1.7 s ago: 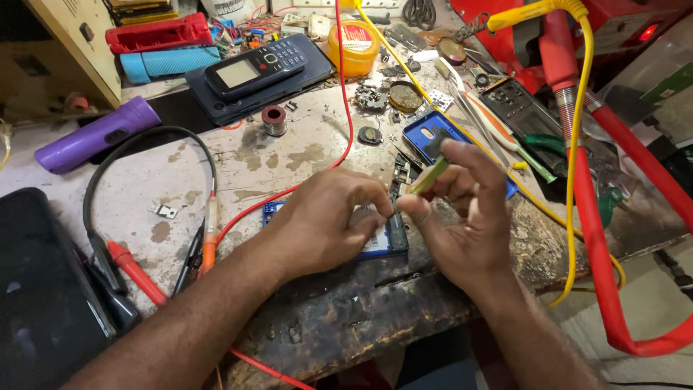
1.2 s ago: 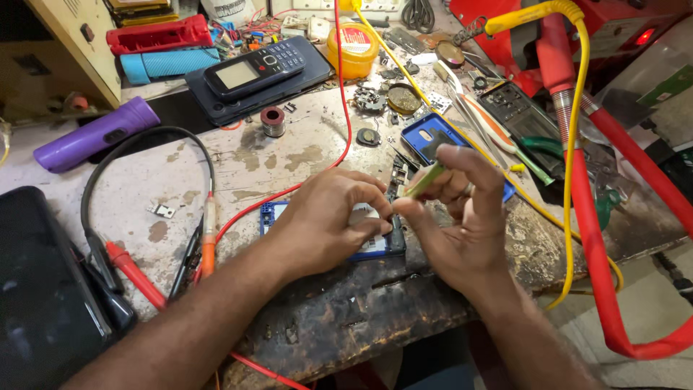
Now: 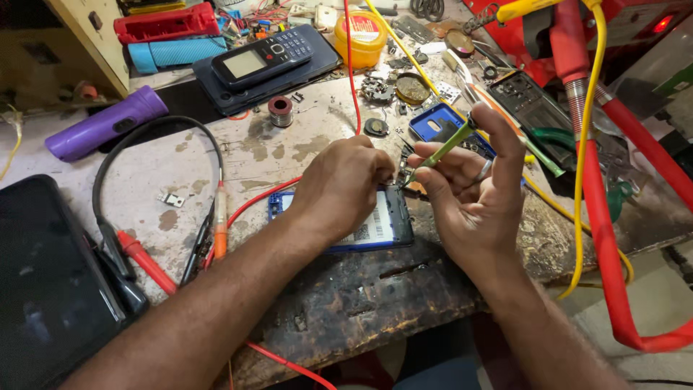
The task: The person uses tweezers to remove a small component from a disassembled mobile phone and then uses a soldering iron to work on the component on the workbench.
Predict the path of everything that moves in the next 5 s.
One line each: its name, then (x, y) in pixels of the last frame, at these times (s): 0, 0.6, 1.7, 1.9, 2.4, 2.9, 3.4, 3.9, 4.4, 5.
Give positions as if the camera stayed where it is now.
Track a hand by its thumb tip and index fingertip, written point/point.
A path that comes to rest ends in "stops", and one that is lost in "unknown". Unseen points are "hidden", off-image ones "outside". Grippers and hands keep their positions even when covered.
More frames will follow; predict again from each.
green precision screwdriver: (446, 147) (404, 114) (390, 119) (398, 119) (411, 115) (420, 114) (497, 79) (496, 129) stops
left hand: (376, 174)/(389, 174) (372, 179)/(379, 178) (377, 180)/(381, 178) (376, 183)/(384, 179) (388, 185)/(383, 178) (388, 184)/(384, 180) (372, 181)/(380, 175) (386, 163)/(371, 165) (373, 186)/(371, 182) (391, 260)/(367, 187)
right hand: (419, 172)/(476, 114) (402, 159)/(449, 90) (397, 168)/(431, 107) (404, 160)/(440, 102) (404, 162)/(441, 95) (406, 158)/(445, 85) (470, 111)/(530, 52) (504, 133)/(505, 122) (552, 145)/(542, 139) (466, 172)/(475, 163)

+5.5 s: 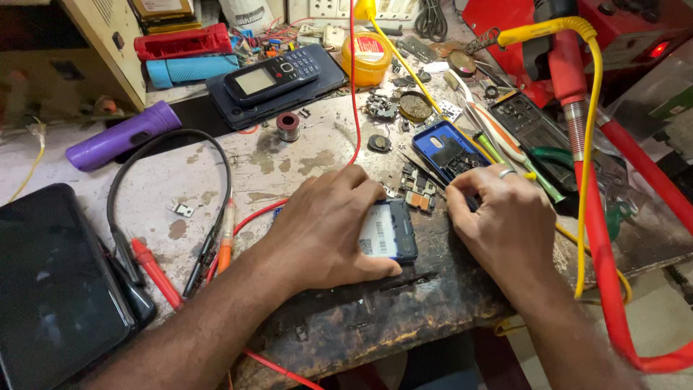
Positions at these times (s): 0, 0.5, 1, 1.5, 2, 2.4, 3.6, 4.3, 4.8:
disassembled blue phone chassis: (344, 233) (341, 232) (359, 225) (348, 212) (344, 209) (345, 208) (361, 206) (348, 200) (348, 200)
metal tweezers: (440, 182) (450, 184) (499, 192) (505, 200) (510, 231) (506, 212) (521, 208) (519, 189) (531, 211)
left hand: (392, 276)/(375, 202) (390, 279)/(381, 195) (402, 266)/(397, 190) (398, 238)/(358, 221) (369, 226)/(353, 215) (379, 234)/(352, 219) (407, 251)/(404, 164) (391, 229)/(387, 193) (380, 211)/(387, 201)
right hand: (449, 192)/(457, 189) (448, 184)/(454, 185) (502, 189)/(505, 154) (495, 204)/(502, 179) (445, 226)/(478, 211) (437, 220)/(474, 196) (443, 208)/(484, 177) (454, 198)/(490, 171) (443, 210)/(486, 188)

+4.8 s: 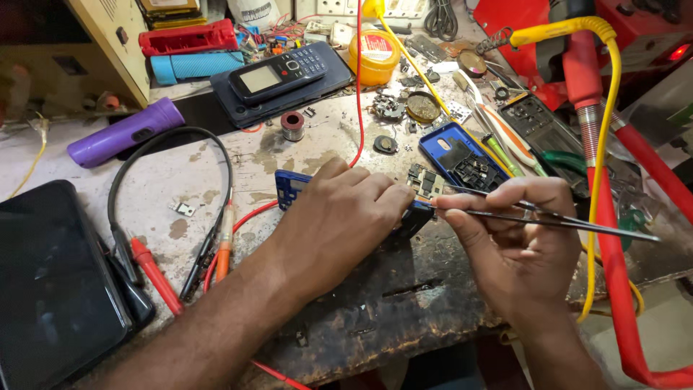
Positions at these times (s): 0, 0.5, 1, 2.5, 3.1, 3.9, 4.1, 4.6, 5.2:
disassembled blue phone chassis: (354, 203) (359, 198) (374, 200) (370, 202) (366, 201) (378, 183) (389, 186) (391, 223) (361, 234)
metal tweezers: (547, 219) (524, 184) (568, 198) (581, 124) (570, 160) (538, 187) (550, 170) (526, 161) (516, 159)
black plastic speaker cover: (415, 220) (415, 220) (415, 220) (415, 220) (378, 201) (386, 159) (398, 148) (407, 194) (459, 169)
left hand: (387, 215)/(395, 205) (403, 213)/(406, 190) (420, 269)/(414, 145) (359, 236)/(422, 169) (364, 227)/(415, 179) (386, 202)/(400, 183) (391, 210)/(394, 193) (389, 251)/(388, 209) (406, 310)/(415, 198)
right hand: (453, 215)/(499, 194) (485, 195)/(503, 170) (489, 191)/(534, 171) (467, 178)/(511, 135) (465, 192)/(502, 163) (439, 169)/(490, 152) (448, 153)/(496, 142) (432, 180)/(467, 151) (478, 151)/(500, 140)

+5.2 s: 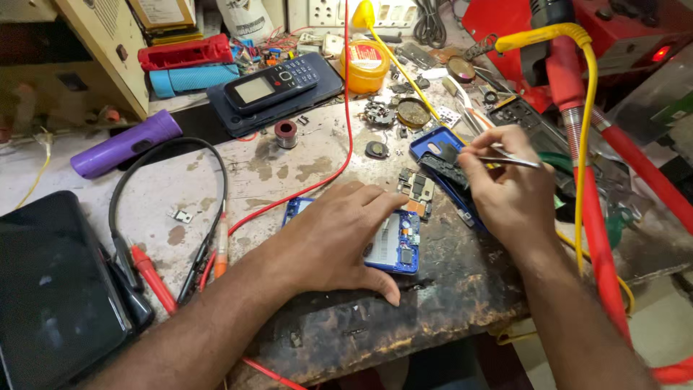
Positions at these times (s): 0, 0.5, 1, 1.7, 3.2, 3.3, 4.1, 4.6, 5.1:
disassembled blue phone chassis: (352, 235) (348, 236) (354, 234) (361, 192) (354, 205) (353, 206) (344, 203) (315, 196) (300, 187)
metal tweezers: (500, 160) (444, 201) hidden hidden hidden hidden hidden hidden hidden
small circuit board: (408, 230) (408, 230) (408, 230) (408, 230) (428, 201) (426, 202) (441, 185) (442, 204) (406, 182)
left hand: (396, 307)/(404, 199) (389, 303)/(402, 205) (394, 303)/(402, 180) (417, 219)/(406, 215) (413, 198)/(408, 192) (411, 200)/(404, 194) (393, 190)/(390, 188) (346, 184)/(349, 182) (381, 201)/(392, 175)
right hand: (464, 153)/(485, 143) (441, 233)/(451, 202) (418, 270)/(424, 210) (415, 242)/(431, 192) (422, 224)/(422, 200) (423, 221)/(420, 200) (444, 197)/(445, 190) (445, 216)/(441, 193) (427, 192)/(419, 180)

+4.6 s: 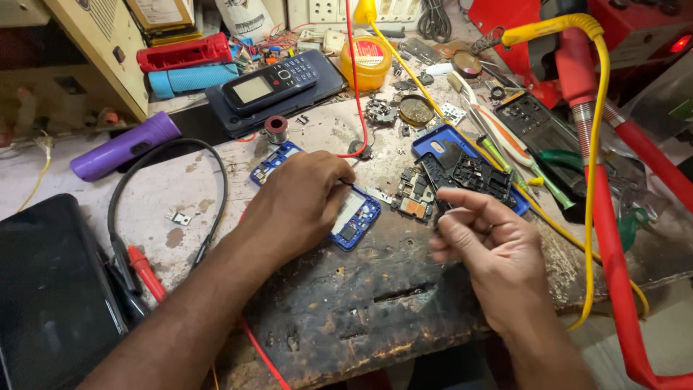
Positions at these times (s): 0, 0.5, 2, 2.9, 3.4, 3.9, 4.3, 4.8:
disassembled blue phone chassis: (316, 195) (293, 176) stops
small circuit board: (441, 210) (404, 189) (387, 158) (385, 162) (385, 164) (386, 164) (392, 156) (384, 163)
left hand: (344, 186)/(347, 183) (379, 205)/(390, 178) (374, 164)/(379, 176) (375, 170)/(374, 189) (378, 184)/(382, 181) (376, 187)/(382, 177) (381, 174)/(380, 172) (397, 212)/(383, 210)
right hand: (446, 220)/(442, 196) (428, 195)/(420, 181) (417, 191)/(407, 172) (413, 188)/(402, 170) (417, 191)/(411, 176) (417, 195)/(413, 186) (413, 192)/(406, 171) (500, 65)/(535, 44)

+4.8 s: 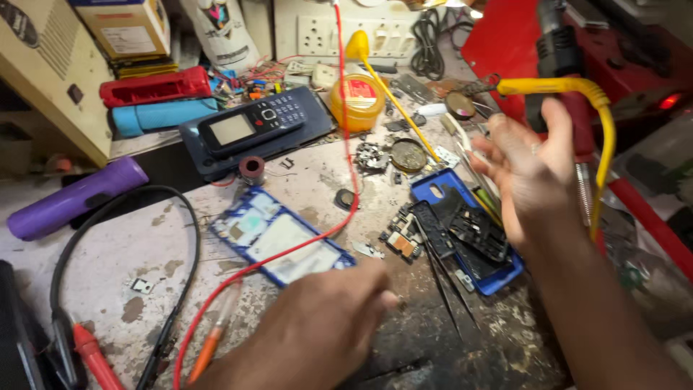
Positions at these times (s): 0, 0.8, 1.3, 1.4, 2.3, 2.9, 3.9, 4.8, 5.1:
small circuit board: (385, 258) (370, 272) (368, 273) (372, 276) (369, 302) (363, 301) (362, 297) (358, 301) (359, 302)
yellow soldering iron: (524, 86) (528, 145) (515, 147) (517, 145) (551, 293) (542, 306) (541, 308) (527, 302) (523, 300)
left hand: (395, 301)/(378, 295) (373, 288)/(359, 285) (372, 287)/(376, 253) (369, 288)/(372, 253) (360, 310)/(365, 300) (360, 315)/(354, 298) (339, 293)/(340, 288) (357, 325)/(353, 277) (358, 325)/(354, 269)
right hand: (504, 134)/(538, 109) (533, 130)/(533, 143) (520, 135)/(524, 146) (530, 133)/(529, 143) (563, 297)/(546, 295) (556, 296)/(542, 305) (556, 301)/(544, 308) (533, 286)/(524, 288) (529, 287)/(524, 285)

